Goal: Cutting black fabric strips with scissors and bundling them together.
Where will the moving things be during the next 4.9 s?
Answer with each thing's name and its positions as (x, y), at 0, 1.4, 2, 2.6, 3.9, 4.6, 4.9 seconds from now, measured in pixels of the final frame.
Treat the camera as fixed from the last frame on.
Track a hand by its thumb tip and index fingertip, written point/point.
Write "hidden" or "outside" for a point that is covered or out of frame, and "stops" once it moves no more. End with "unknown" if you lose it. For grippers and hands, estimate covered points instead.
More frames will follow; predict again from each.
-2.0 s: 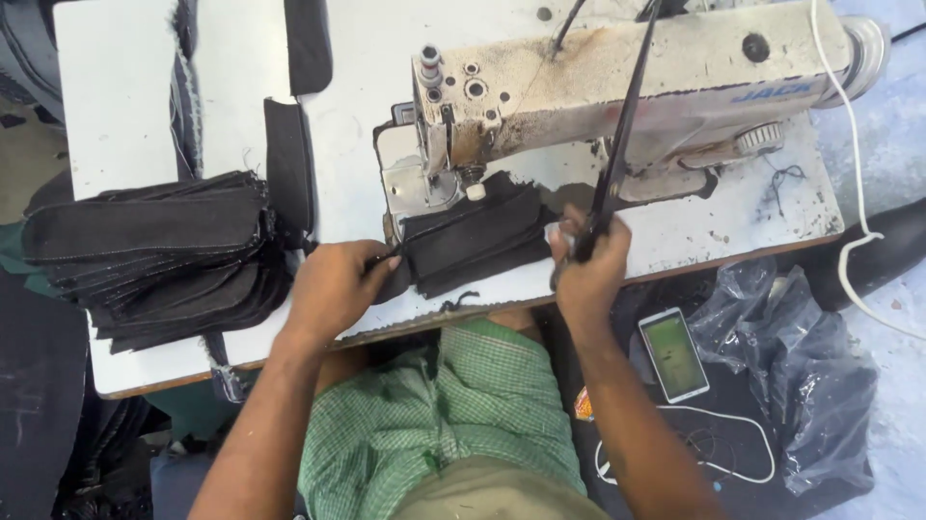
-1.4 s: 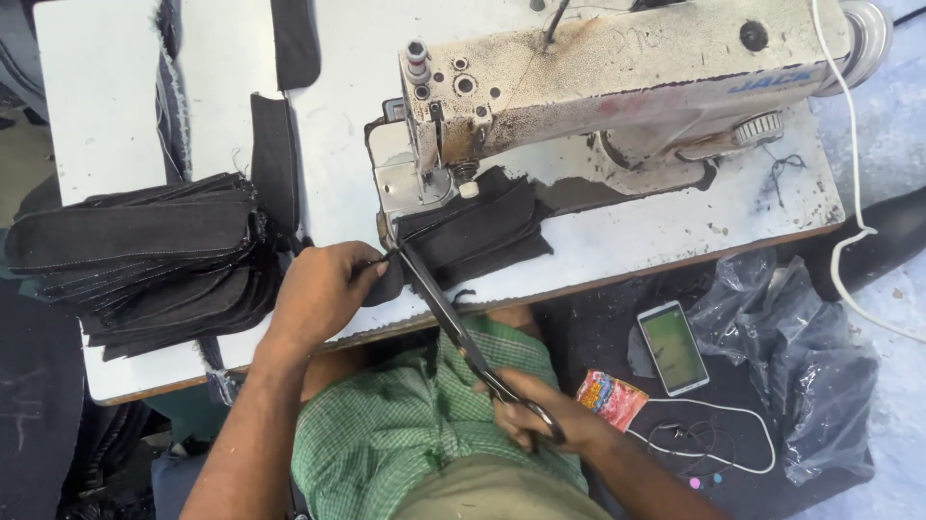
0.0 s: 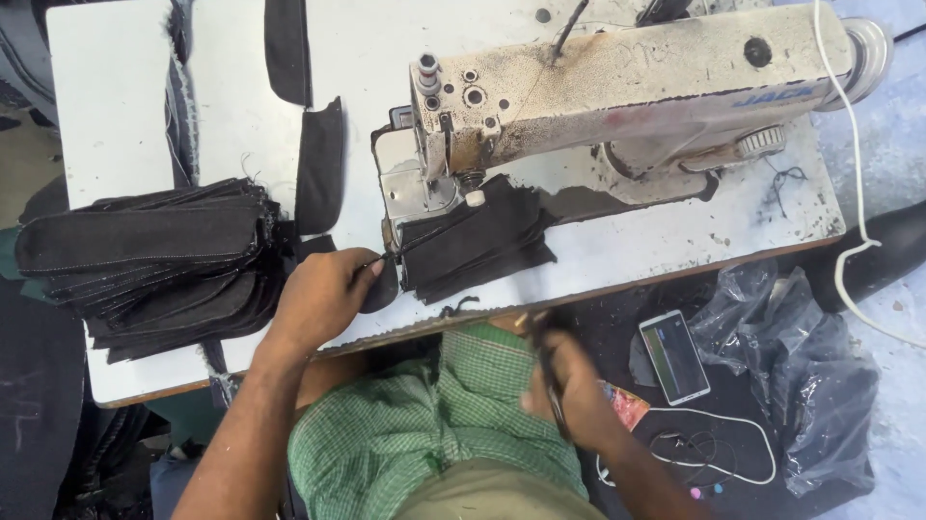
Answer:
large black scissors: (535, 329) (629, 187) (483, 361) (483, 331) (488, 355) (498, 299) (619, 284)
chain of stitched black fabric strips: (320, 170) (290, 156) (298, 152) (331, 213) (290, 187) (332, 191) (329, 163)
left hand: (380, 266)/(376, 266) (383, 275)/(374, 273) (381, 262)/(376, 257) (447, 370)/(435, 367) (384, 264)/(380, 264) (457, 351)/(446, 348) (394, 362)/(366, 347)
right hand: (517, 398)/(527, 342) (555, 227)/(595, 212) (527, 437)/(496, 404) (473, 420)/(485, 355) (525, 433)/(498, 398) (465, 375)/(486, 324) (560, 375)/(582, 318)

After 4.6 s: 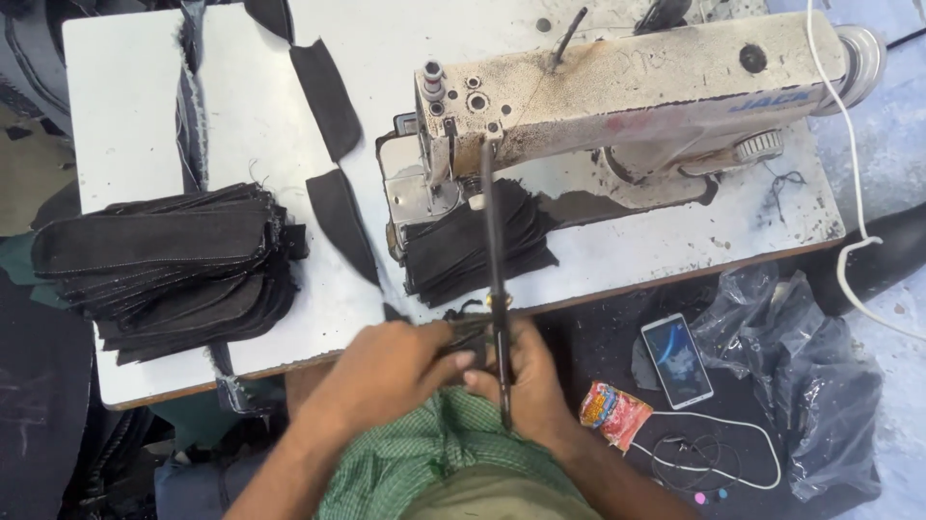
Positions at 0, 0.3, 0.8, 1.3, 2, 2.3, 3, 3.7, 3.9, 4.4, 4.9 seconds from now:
large black scissors: (499, 300) (618, 284) (598, 221) (470, 355) (532, 315) (517, 320) (483, 309) (585, 243) (604, 194) (445, 246) (451, 246)
chain of stitched black fabric strips: (337, 195) (334, 168) (312, 191) (316, 192) (330, 203) (322, 207) (360, 221) (319, 187) (329, 175) (317, 155) (319, 155)
left hand: (459, 351)/(449, 348) (397, 362)/(370, 348) (382, 266)/(375, 266) (376, 266)/(371, 262) (441, 267)/(433, 242) (430, 274)/(416, 243) (432, 395)/(416, 375) (406, 374)/(396, 369) (432, 272)/(416, 282) (428, 261)/(408, 268) (413, 302)/(390, 292)
right hand: (467, 375)/(488, 326) (561, 374)/(582, 318) (543, 267)/(580, 246) (501, 427)/(479, 394) (543, 376)/(528, 360) (519, 395)/(514, 369) (464, 377)/(478, 328) (532, 304)/(570, 268) (546, 232)/(588, 210) (479, 274)/(489, 237) (496, 274)/(491, 238)

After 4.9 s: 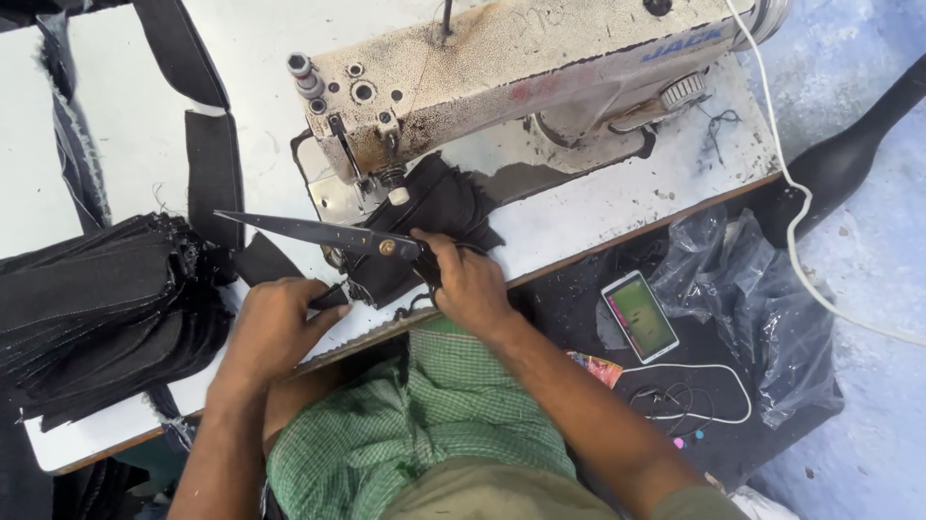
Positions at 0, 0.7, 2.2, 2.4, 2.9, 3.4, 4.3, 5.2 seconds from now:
large black scissors: (383, 246) (382, 237) (443, 366) (424, 360) (414, 341) (466, 284) (455, 351) (424, 303)
chain of stitched black fabric strips: (214, 173) (214, 185) (206, 211) (203, 215) (213, 222) (217, 200) (239, 209) (278, 201)
left hand: (351, 311)/(328, 304) (338, 297)/(328, 298) (312, 299)/(307, 298) (310, 303)/(305, 302) (341, 385)/(338, 379) (321, 402)/(291, 396) (307, 289)/(304, 288) (357, 388)/(375, 341)
right hand: (436, 266)/(423, 230) (423, 266)/(433, 234) (496, 441)/(465, 407) (479, 425)/(450, 404) (433, 419)/(429, 366) (446, 371)/(455, 317) (493, 427)/(469, 378) (416, 386)/(424, 332)

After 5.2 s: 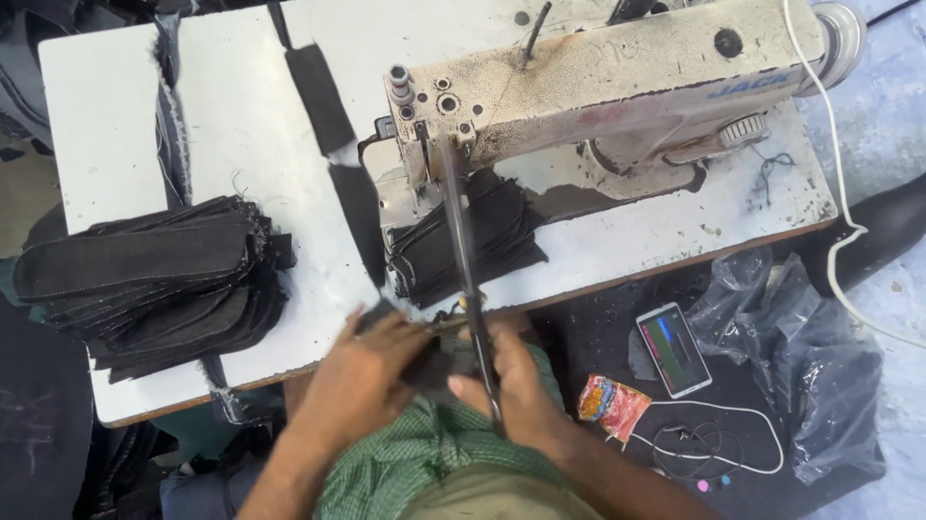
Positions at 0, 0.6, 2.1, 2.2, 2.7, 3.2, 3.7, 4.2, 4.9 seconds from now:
large black scissors: (473, 306) (601, 186) (642, 215) (644, 192) (496, 346) (468, 344) (586, 280) (595, 197) (471, 348)
chain of stitched black fabric strips: (352, 195) (292, 211) (310, 193) (314, 194) (310, 187) (311, 188) (285, 197) (285, 172) (284, 176)
left hand: (401, 380)/(423, 337) (383, 295)/(378, 290) (377, 400)/(371, 388) (371, 332)/(370, 325) (361, 282)/(359, 278) (365, 325)/(368, 321) (355, 368)/(333, 350) (373, 291)/(369, 292) (373, 302)/(372, 307)
right hand: (458, 385)/(469, 334) (542, 225)/(582, 201) (574, 290)/(603, 252) (562, 247)/(599, 221) (521, 432)/(517, 368) (480, 418)/(476, 371) (539, 367)/(557, 320) (542, 240)/(585, 216) (496, 419)/(487, 391)

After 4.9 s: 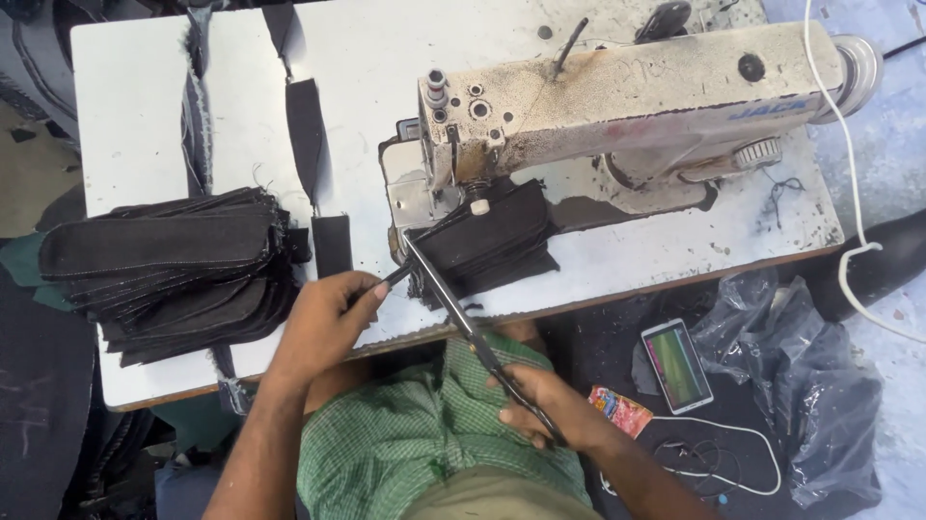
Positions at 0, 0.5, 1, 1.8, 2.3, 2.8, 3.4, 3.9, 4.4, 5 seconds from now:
large black scissors: (477, 342) (599, 250) (576, 189) stops
chain of stitched black fabric strips: (308, 159) (332, 207) stops
small stack of black fabric pieces: (482, 243) (482, 243) (482, 243) (476, 260) (469, 251) (393, 259) (133, 244) (158, 277) (156, 270) hidden
large stack of black fabric pieces: (169, 272) (169, 272) (169, 272) (169, 272) (169, 272) (169, 272) (169, 272) (169, 272) (169, 272) (184, 288)
frayed blue denim strip: (197, 137) (197, 137) (197, 137) (197, 137) (197, 137) (197, 137) (197, 137) (197, 137) (195, 139) (147, 152)
left hand: (385, 291)/(382, 297) (443, 374)/(441, 374) (440, 373)/(439, 358) (475, 345)/(478, 329) (448, 360)/(457, 347) (120, 372)/(109, 355) (48, 299)/(103, 292) (106, 327)/(104, 309) (293, 385)/(301, 398) (210, 347)/(217, 330)
right hand: (499, 415)/(489, 388) (584, 295)/(595, 290) (576, 238)/(591, 196) (502, 298)/(467, 216) (497, 271)/(485, 239) (437, 292)/(422, 225) (181, 314)/(126, 194) (240, 334)/(135, 223) (237, 332)/(137, 219) (234, 314)/(141, 222)

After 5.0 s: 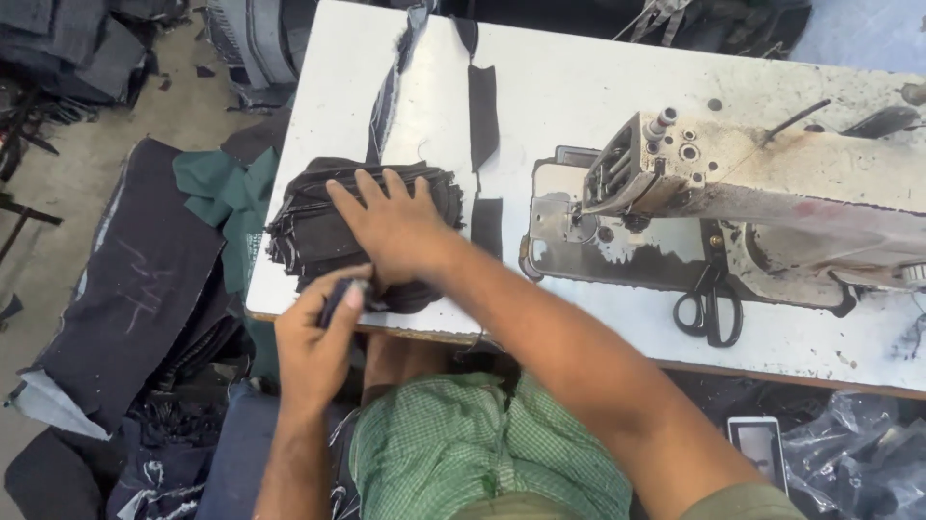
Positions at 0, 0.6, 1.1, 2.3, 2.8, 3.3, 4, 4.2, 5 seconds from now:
frayed blue denim strip: (383, 116) (397, 103) (407, 131) (367, 193) (398, 187) (402, 184) (377, 197) (370, 210) (383, 229)
left hand: (358, 292)/(362, 280) (367, 265)/(371, 267) (358, 253)/(363, 254) (331, 252)/(326, 247) (356, 266)/(333, 268) (316, 270)/(361, 278) (334, 304)/(334, 273) (336, 303)/(329, 289) (378, 348)/(371, 365)
right hand: (367, 272)/(333, 170) (376, 127)/(378, 107) (393, 123)/(398, 92) (369, 202)/(357, 179) (362, 292)/(365, 278) (338, 311)/(392, 305) (361, 306)/(364, 303) (372, 309)/(368, 306) (345, 143)/(370, 172)

